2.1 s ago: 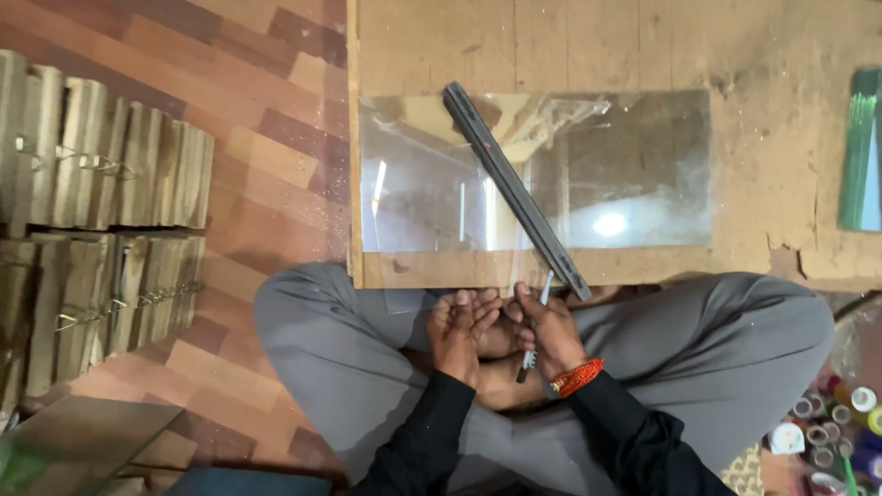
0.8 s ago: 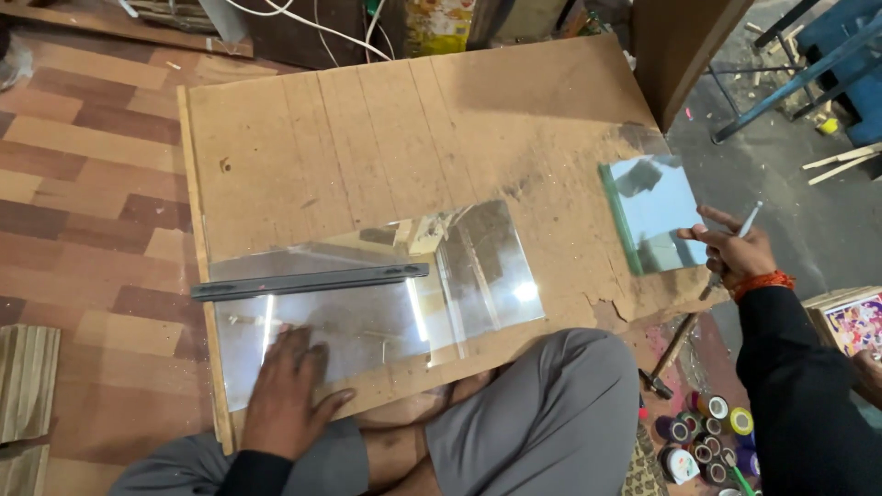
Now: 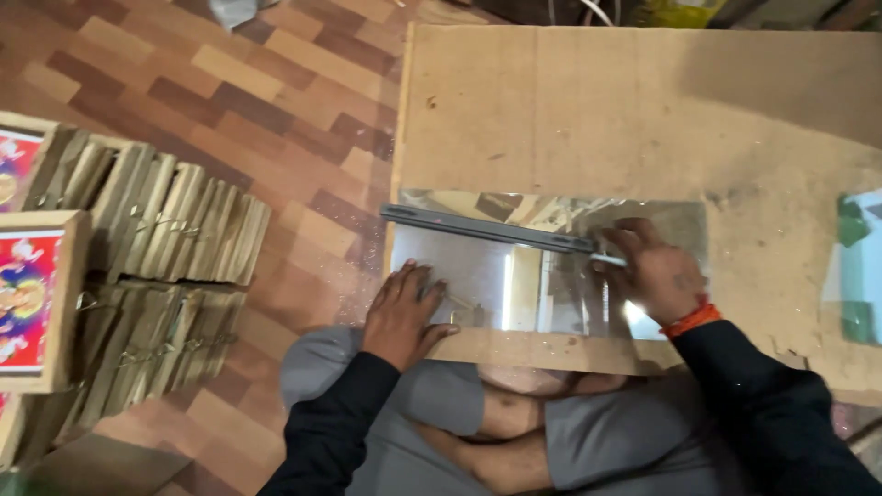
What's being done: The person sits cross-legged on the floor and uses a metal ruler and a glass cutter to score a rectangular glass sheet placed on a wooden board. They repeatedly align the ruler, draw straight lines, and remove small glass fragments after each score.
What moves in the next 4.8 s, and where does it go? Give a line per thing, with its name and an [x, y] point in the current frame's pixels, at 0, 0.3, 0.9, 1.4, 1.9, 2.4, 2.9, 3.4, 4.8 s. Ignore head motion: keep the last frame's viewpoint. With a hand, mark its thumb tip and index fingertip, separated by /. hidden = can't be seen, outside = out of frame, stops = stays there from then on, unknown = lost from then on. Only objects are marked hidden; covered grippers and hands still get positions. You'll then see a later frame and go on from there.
dark grey metal ruler: [489, 230] [440, 257] [463, 250] [482, 254] [483, 253] [479, 252] [477, 252] [478, 255] [580, 323]
silver glass cutter: [615, 262] [547, 326] [562, 358] [551, 342] [508, 373] [507, 268] [505, 216] [505, 228] [539, 459]
left hand: [454, 329]/[441, 284] [466, 285]/[451, 253] [481, 328]/[472, 236] [481, 343]/[486, 243] [479, 346]/[484, 246] [478, 343]/[483, 243] [477, 341]/[482, 242] [475, 341]/[481, 242] [485, 372]/[487, 320]
right hand: [599, 268]/[606, 233] [531, 330]/[531, 303] [571, 325]/[546, 340] [573, 326]/[545, 327] [496, 360]/[504, 347] [495, 257]/[502, 246] [490, 208]/[498, 200] [486, 224]/[496, 223] [536, 403]/[523, 389]

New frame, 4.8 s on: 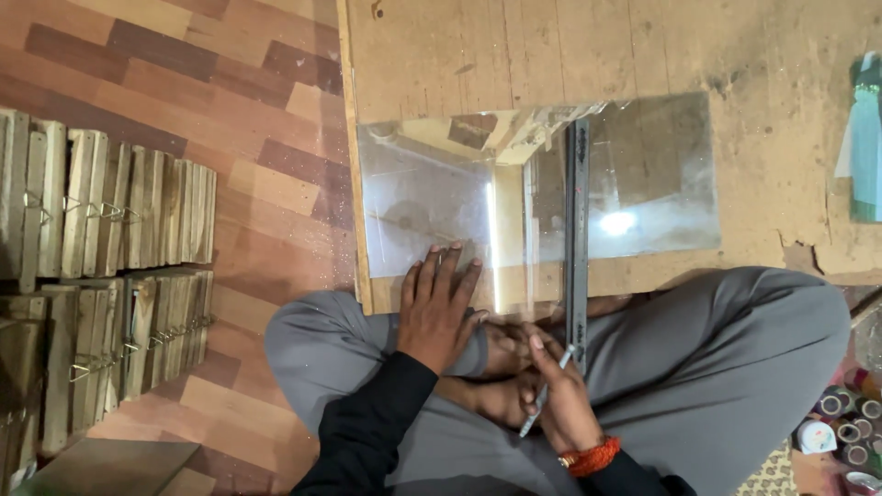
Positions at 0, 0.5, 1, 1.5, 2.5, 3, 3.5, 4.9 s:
dark grey metal ruler: [576, 248] [576, 248] [576, 248] [582, 253] [442, 215] [456, 207] [465, 203] [468, 203]
silver glass cutter: [547, 390] [534, 357] [559, 312] [775, 156] [551, 264] [532, 276] [582, 247] [484, 138]
long rectangular glass sheet: [537, 207] [538, 205] [535, 196] [537, 185] stops
small clear glass pane: hidden hidden [527, 255] [753, 94] outside stops
left hand: [481, 313]/[477, 260] [489, 318]/[477, 262] [495, 315]/[478, 259] [549, 305]/[553, 247] [426, 279]/[413, 214] [466, 280]/[460, 176] [474, 280]/[465, 173] [474, 277]/[463, 174]
right hand: [539, 338]/[522, 323] [526, 305]/[514, 316] [520, 302]/[510, 284] [744, 114]/[751, 88] [513, 265]/[500, 237] [502, 274]/[485, 249] [616, 224]/[569, 226] [469, 137]/[474, 120]

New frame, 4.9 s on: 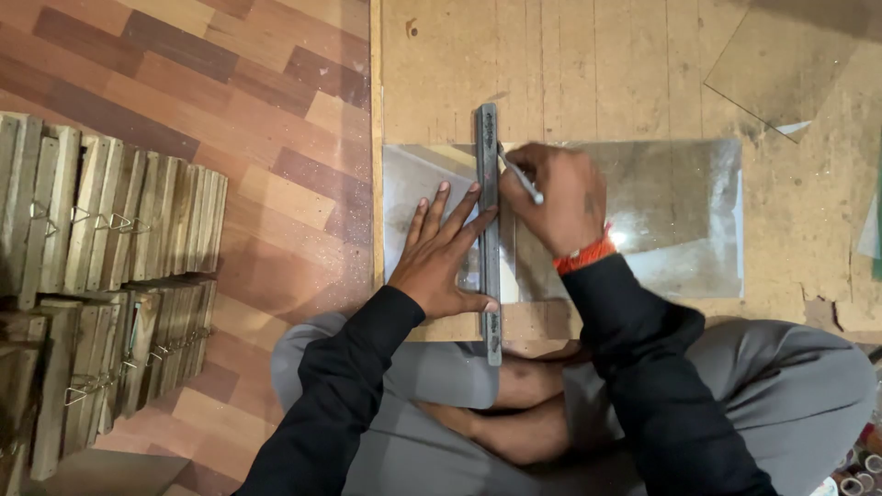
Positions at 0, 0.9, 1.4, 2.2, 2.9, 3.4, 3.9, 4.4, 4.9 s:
dark grey metal ruler: [491, 234] [492, 232] [561, 204] [569, 196] [569, 196] [569, 196] [556, 198] [490, 223] [490, 223]
silver glass cutter: [520, 176] [544, 344] [606, 328] [646, 215] [798, 190] outside [603, 308] [544, 349] [538, 363]
small clear glass pane: hidden hidden hidden [626, 178] [794, 136] [831, 57] [811, 91] stops
left hand: [494, 315]/[491, 208] [494, 305]/[494, 208] [491, 354]/[499, 274] [515, 351]/[487, 275] [519, 310]/[490, 228] [489, 303]/[477, 246] [491, 259]/[477, 210] [497, 312]/[492, 212] [499, 316]/[495, 214]
right hand: [504, 175]/[511, 157] [524, 336]/[527, 315] [584, 317]/[602, 308] [606, 201]/[632, 205] [746, 183]/[788, 166] [849, 77]/outside [608, 324]/[596, 283] [515, 343]/[529, 317] [526, 354]/[530, 336]

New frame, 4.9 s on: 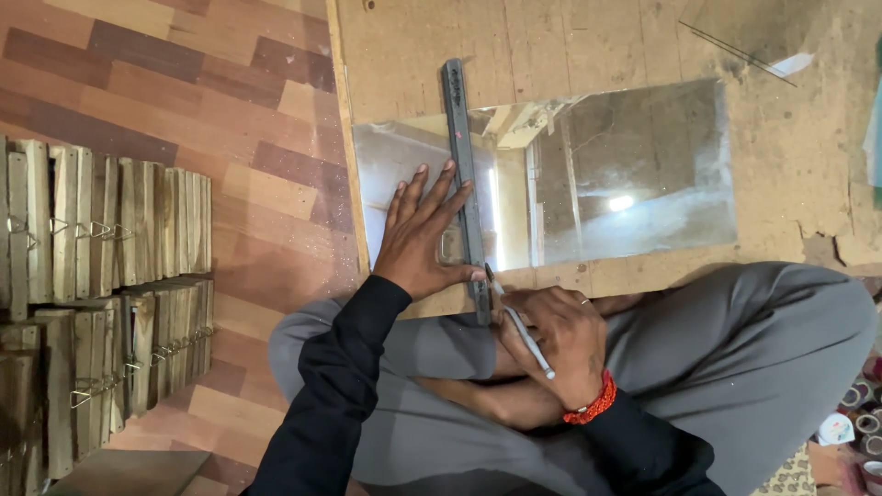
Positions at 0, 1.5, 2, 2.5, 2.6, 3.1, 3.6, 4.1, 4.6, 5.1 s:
dark grey metal ruler: [467, 193] [467, 188] [516, 206] [549, 245] [549, 242] [550, 246] [545, 245] [555, 252] [474, 225] [419, 232]
silver glass cutter: [520, 325] [505, 303] [559, 321] [551, 316] [543, 313] [542, 314] [559, 289] [864, 84] outside [615, 224]
long rectangular glass sheet: [544, 185] [544, 185] [539, 188] [543, 205] [544, 202] [544, 199] [542, 197] [542, 183] stops
small clear glass pane: hidden hidden hidden hidden hidden hidden [484, 234] [799, 33] outside outside
medium clear glass sheet: hidden hidden hidden hidden hidden hidden hidden hidden [520, 182] [488, 190]
left hand: [484, 284]/[469, 182] [480, 278]/[469, 180] [500, 256]/[471, 173] [500, 316]/[487, 247] [497, 317]/[486, 249] [499, 317]/[486, 249] [521, 311]/[492, 236] [538, 261]/[534, 222] [456, 248]/[445, 196] [394, 252]/[396, 206]
right hand: [507, 317]/[510, 299] [483, 296]/[491, 288] [517, 295]/[538, 275] [525, 322]/[527, 281] [526, 317]/[525, 275] [526, 311]/[529, 281] [519, 282]/[532, 270] [811, 55]/[872, 24] [826, 20]/outside [591, 224]/[603, 205]

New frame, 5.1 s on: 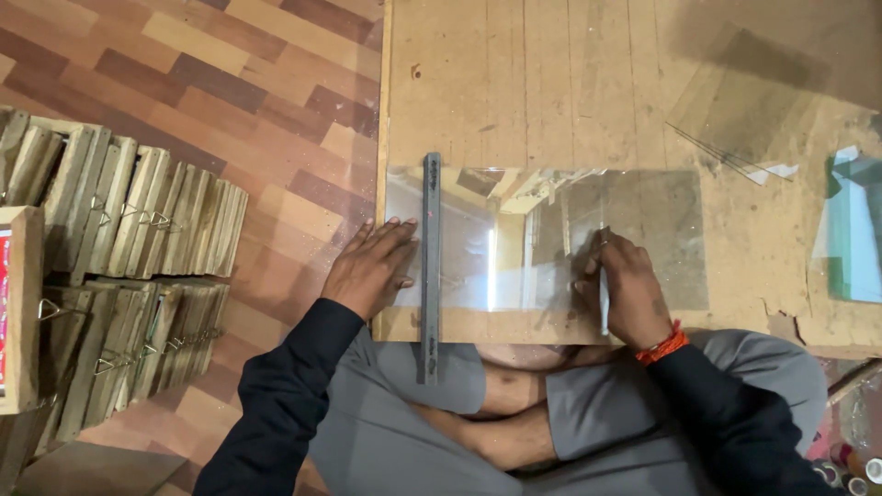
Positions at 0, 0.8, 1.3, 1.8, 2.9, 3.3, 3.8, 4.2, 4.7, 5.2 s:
dark grey metal ruler: [430, 269] [479, 263] [477, 266] [478, 264] [478, 263] [478, 263] [482, 264] [616, 217] [653, 207] [653, 207]
silver glass cutter: [604, 282] [603, 290] [535, 346] [512, 350] [503, 171] [506, 336] [498, 350] [594, 348] [541, 352] [545, 324]
medium clear glass sheet: [496, 240] [493, 240] [492, 239] [492, 239] [492, 239] [492, 239] [492, 239] [491, 278] [498, 270] [497, 263]
left hand: [405, 284]/[413, 243] [480, 319]/[481, 220] [481, 325]/[478, 219] [480, 323]/[479, 220] [481, 322]/[478, 221] [480, 317]/[480, 219] [490, 315]/[473, 218] [490, 365]/[490, 292] [495, 361]/[488, 306] [506, 346]/[497, 295]
right hand: [583, 281]/[594, 265] [574, 284]/[593, 274] [522, 334]/[522, 319] [499, 338]/[504, 325] [488, 176]/[498, 174] [487, 324]/[493, 318] [478, 350]/[493, 325] [563, 325]/[576, 316] [516, 357]/[531, 333] [513, 325]/[531, 313]

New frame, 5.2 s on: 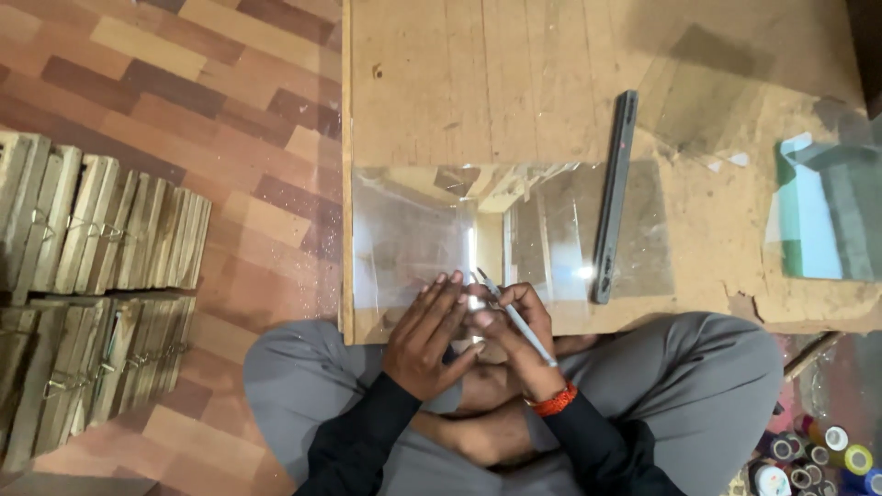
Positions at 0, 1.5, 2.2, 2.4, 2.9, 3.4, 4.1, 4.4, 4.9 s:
dark grey metal ruler: [615, 197] [613, 194] [494, 217] [451, 226] [444, 230] stops
silver glass cutter: [517, 318] [627, 260] [526, 311] [479, 319] [512, 342] [482, 358] [470, 206] [466, 195] [474, 271]
left hand: [478, 342]/[466, 291] [394, 316]/[397, 278] [445, 265]/[437, 221] [445, 267]/[428, 215] [453, 320]/[446, 228] stops
right hand: [486, 320]/[503, 308] [602, 266]/[621, 243] [498, 320]/[516, 293] [458, 327]/[473, 302] [493, 329]/[495, 313] [472, 353]/[475, 337] [454, 199]/[461, 186] [451, 191]/[458, 180] [454, 266]/[463, 265]

